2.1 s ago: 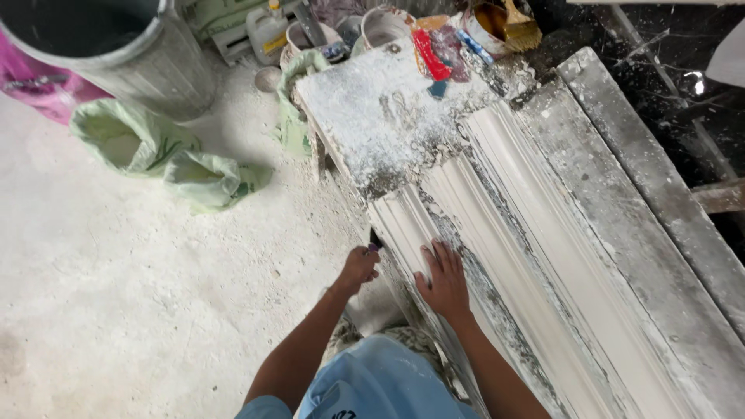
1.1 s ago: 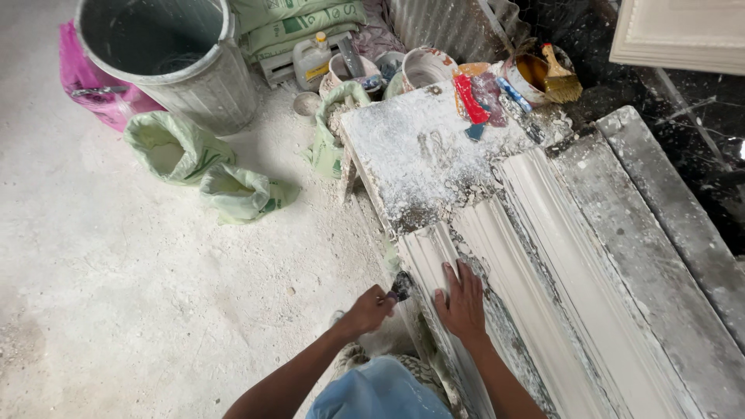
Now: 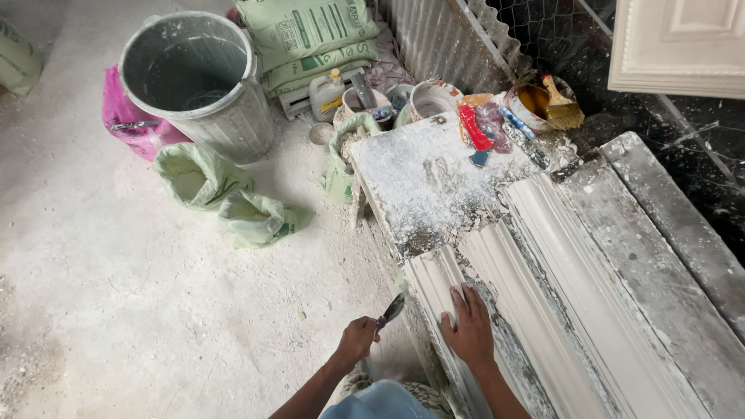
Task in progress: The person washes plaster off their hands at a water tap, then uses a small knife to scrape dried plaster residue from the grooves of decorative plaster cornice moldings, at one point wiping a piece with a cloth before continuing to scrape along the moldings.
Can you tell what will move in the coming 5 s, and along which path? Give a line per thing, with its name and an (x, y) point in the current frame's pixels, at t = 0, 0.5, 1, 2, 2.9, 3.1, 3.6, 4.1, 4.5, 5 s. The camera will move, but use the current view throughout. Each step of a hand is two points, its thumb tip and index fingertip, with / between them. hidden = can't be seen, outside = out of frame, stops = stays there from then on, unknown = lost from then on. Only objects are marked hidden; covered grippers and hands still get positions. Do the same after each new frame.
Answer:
small scraping knife with purple handle: (387, 315) (410, 316) (396, 320) (386, 324) (394, 324) (448, 325) (485, 333) stops
left hand: (380, 319)/(385, 325) (416, 322)/(413, 314) (388, 320)/(391, 322) (390, 322)/(385, 322) (392, 349)/(397, 348) (437, 345)/(444, 342) (471, 292)/(469, 270) (463, 297)/(462, 278) stops
right hand: (446, 315)/(455, 289) (432, 289)/(444, 266) (430, 291)/(443, 268) (427, 286)/(438, 263) (430, 315)/(426, 293) (447, 334)/(437, 315) (475, 349)/(473, 334) (471, 354)/(471, 342) (473, 353)/(473, 352) (473, 352)/(474, 355)

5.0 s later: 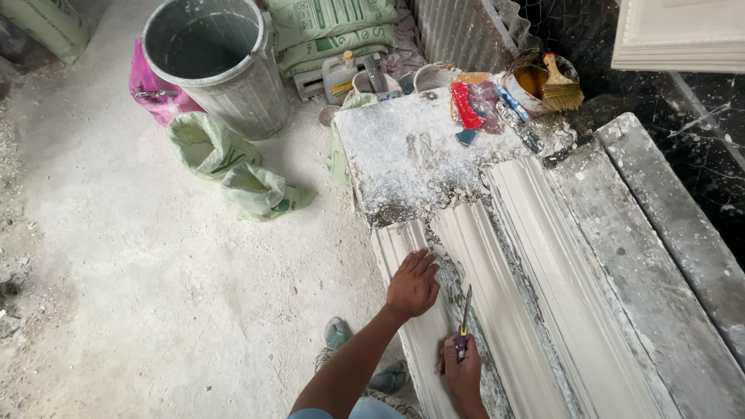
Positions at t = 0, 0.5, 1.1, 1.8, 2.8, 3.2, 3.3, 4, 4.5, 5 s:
small scraping knife with purple handle: (464, 324) (463, 323) (464, 328) (489, 311) (504, 307) (503, 301) (499, 292) (498, 283) (506, 294) (490, 262)
left hand: (437, 279)/(438, 263) (436, 278)/(439, 263) (435, 281)/(438, 267) (448, 294)/(453, 268) (479, 299)/(497, 279) (483, 290)/(494, 276) (481, 282)/(490, 271) (475, 277)/(482, 268) (472, 283)/(481, 271) (462, 263)/(471, 254)
right hand: (446, 340)/(448, 344) (446, 340)/(447, 340) (447, 343)/(449, 340) (484, 332)/(495, 310) (498, 322)/(510, 305) (499, 312)/(506, 298) (497, 306)/(504, 293) (500, 297)/(503, 284) (502, 300)/(504, 283) (493, 282)/(495, 271)

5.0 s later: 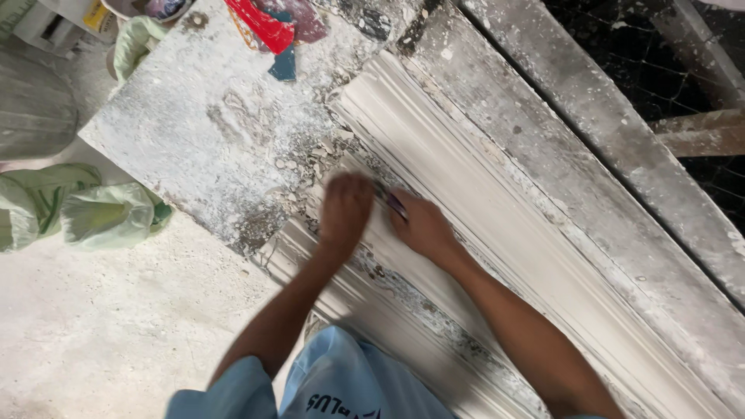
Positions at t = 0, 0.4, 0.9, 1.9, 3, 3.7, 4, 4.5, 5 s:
small scraping knife with purple handle: (387, 197) (384, 193) (379, 185) (342, 249) (353, 254) (374, 277) (424, 316) (393, 289) (526, 392)
left hand: (362, 201)/(367, 186) (361, 197)/(363, 182) (351, 185)/(353, 168) (343, 274)/(337, 255) (333, 259)/(345, 243) (349, 287)/(363, 284) (398, 321)/(410, 319) (370, 294)/(382, 293) (507, 394)/(513, 389)
right hand: (398, 219)/(396, 202) (395, 213)/(393, 193) (383, 202)/(380, 182) (446, 319)/(460, 301) (451, 346)/(472, 341) (448, 351)/(477, 354) (445, 352)/(475, 355) (441, 348)/(472, 352) outside

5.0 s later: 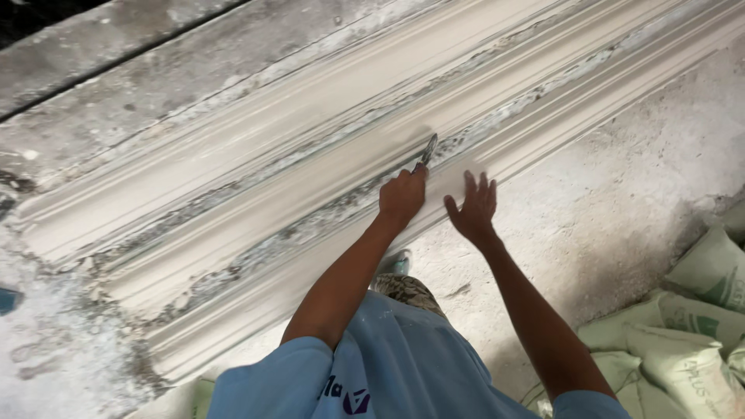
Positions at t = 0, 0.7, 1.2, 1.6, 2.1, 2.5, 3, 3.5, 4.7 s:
small scraping knife with purple handle: (424, 159) (490, 119) (456, 141) (546, 102) (542, 92) (628, 39) (643, 33) (652, 29) (649, 27)
left hand: (418, 179)/(421, 170) (487, 138)/(485, 132) (452, 164)/(453, 149) (538, 125)/(539, 111) (538, 114)/(537, 100) (625, 53)/(616, 49) (638, 53)/(636, 44) (653, 48)/(649, 37) (655, 39)/(650, 29)
right hand: (439, 192)/(465, 159) (476, 179)/(514, 146) (534, 145)/(560, 122) (559, 139)/(574, 118) (607, 93)/(637, 66) (671, 77)/(692, 49) (686, 70)/(699, 45) outside outside

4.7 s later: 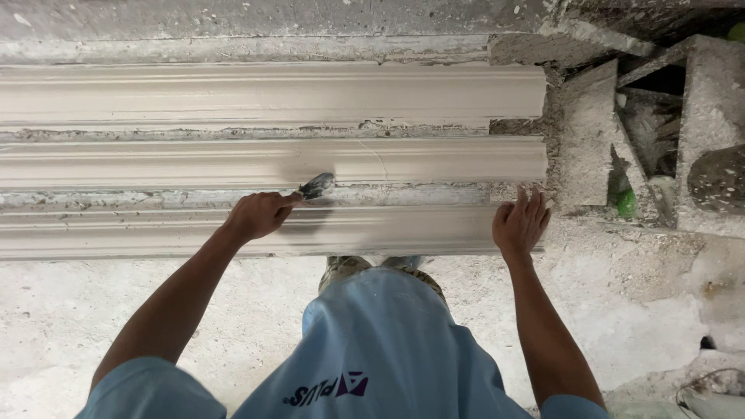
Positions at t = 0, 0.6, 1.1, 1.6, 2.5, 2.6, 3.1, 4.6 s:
small scraping knife with purple handle: (304, 193) (374, 194) (434, 194) (477, 194) (498, 196) (522, 197) (427, 196) (239, 271)
left hand: (299, 209)/(311, 196) (368, 208)/(377, 196) (421, 210)/(429, 198) (462, 209)/(467, 200) (494, 213)/(497, 207) (508, 214)/(509, 211) (415, 212)/(422, 204) (253, 287)/(235, 275)
right hand: (507, 195)/(522, 174) (533, 185)/(558, 171) (527, 188)/(548, 173) (527, 187)/(544, 172) (544, 187)/(544, 176) (546, 187)/(549, 175) (536, 189)/(542, 177) (319, 222)/(318, 215)

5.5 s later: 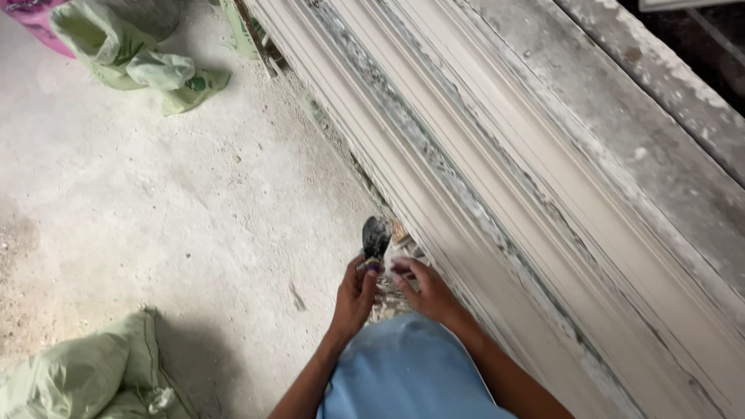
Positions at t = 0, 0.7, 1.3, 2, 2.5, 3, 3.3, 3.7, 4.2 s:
small scraping knife with purple handle: (374, 256) (347, 92) outside outside (354, 17) (382, 55) (398, 81) (408, 84) (472, 159)
left hand: (372, 275)/(367, 260) (344, 98)/(346, 93) outside outside outside/(356, 11) (374, 40)/(386, 50) (389, 67)/(398, 75) (402, 70)/(412, 79) (462, 143)/(472, 150)
right hand: (393, 279)/(393, 261) (375, 131)/(391, 114) (387, 129)/(409, 125) (386, 133)/(405, 130) (387, 144)/(406, 137) (385, 136)/(404, 127) (381, 138)/(400, 130) (382, 133)/(402, 127) (418, 199)/(439, 194)

